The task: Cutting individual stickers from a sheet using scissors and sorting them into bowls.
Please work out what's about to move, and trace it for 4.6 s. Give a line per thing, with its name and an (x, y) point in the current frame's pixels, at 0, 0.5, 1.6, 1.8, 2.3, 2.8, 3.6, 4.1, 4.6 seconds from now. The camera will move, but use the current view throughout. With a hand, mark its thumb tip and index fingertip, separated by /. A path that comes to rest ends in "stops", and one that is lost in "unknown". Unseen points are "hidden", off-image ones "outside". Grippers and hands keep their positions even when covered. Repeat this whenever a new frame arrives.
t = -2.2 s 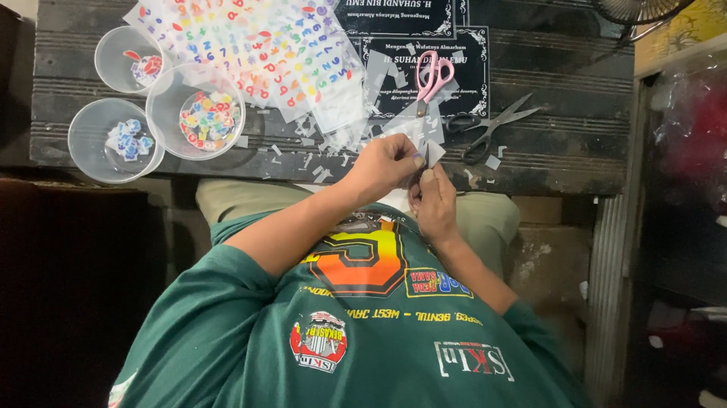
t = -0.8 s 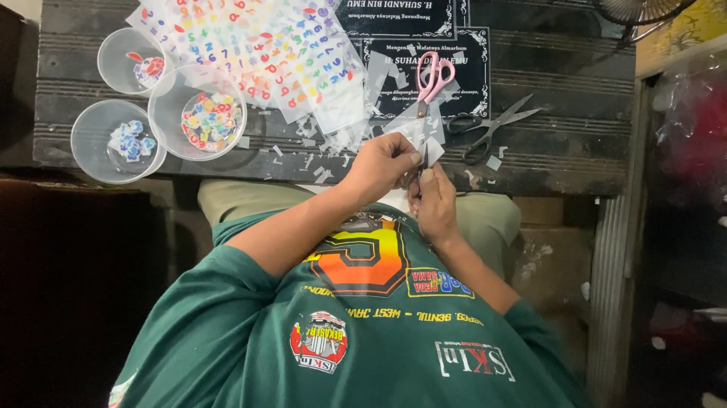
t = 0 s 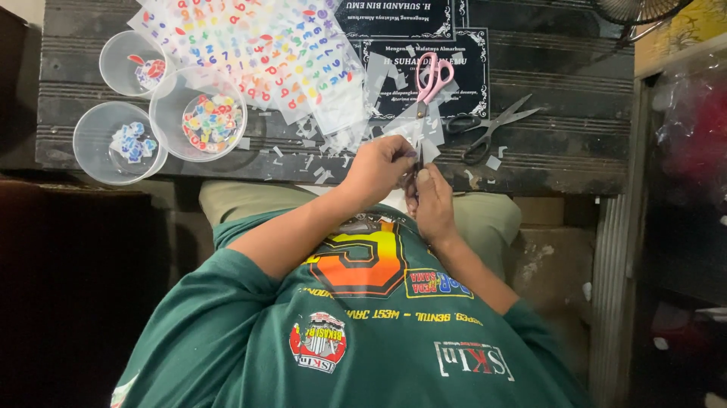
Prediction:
small purple sticker piece: (417, 156) (417, 157) (412, 149) (408, 145) (410, 146) (415, 157) (417, 159) (415, 158) (370, 136)
left hand: (409, 160)/(412, 156) (408, 161)/(409, 159) (406, 152)/(404, 159) (399, 147)/(398, 151) (404, 152)/(406, 147) (412, 161)/(411, 157) (416, 162)/(412, 161) (410, 158)/(408, 155) (366, 141)/(370, 130)
right hand: (423, 169)/(407, 188) (424, 168)/(406, 190) (421, 171)/(402, 185) (419, 173)/(401, 177) (418, 172)/(400, 180) (426, 168)/(408, 190) (428, 170)/(412, 191) (431, 165)/(415, 184) (421, 167)/(404, 171)

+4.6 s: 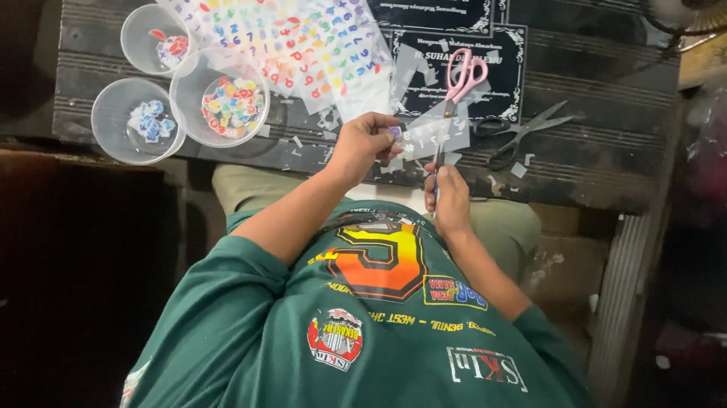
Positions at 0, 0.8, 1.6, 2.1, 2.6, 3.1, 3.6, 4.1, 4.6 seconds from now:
small scissors with dark and white handles: (438, 168) (414, 164) (405, 161) (406, 161) (407, 161) (428, 164) (459, 175) (466, 176) (470, 180)
small purple sticker piece: (395, 134) (382, 141) (398, 153) (400, 154) (402, 154) (397, 153) (238, 83) hidden hidden
left hand: (390, 139)/(396, 126) (376, 144)/(376, 134) (392, 155)/(393, 150) (397, 156)/(398, 151) (399, 157)/(399, 152) (389, 154)/(393, 147) (238, 89)/(231, 85) (212, 101)/(192, 87) (267, 112)/(264, 102)
right hand: (444, 169)/(426, 171) (419, 168)/(405, 170) (412, 166)/(399, 184) (413, 164)/(401, 184) (415, 162)/(404, 183) (433, 163)/(416, 167) (459, 170)/(451, 165) (469, 168)/(458, 168) (476, 168)/(466, 169)

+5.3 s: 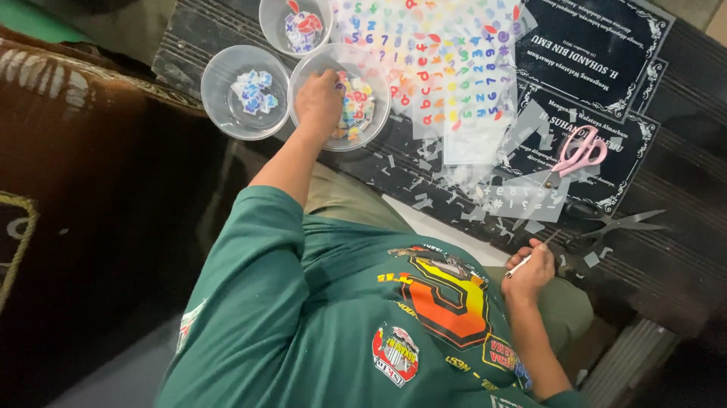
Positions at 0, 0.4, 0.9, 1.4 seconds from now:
left hand: (335, 91)/(335, 86) (336, 94)/(339, 87) (332, 97)/(339, 89) (333, 116)/(325, 119)

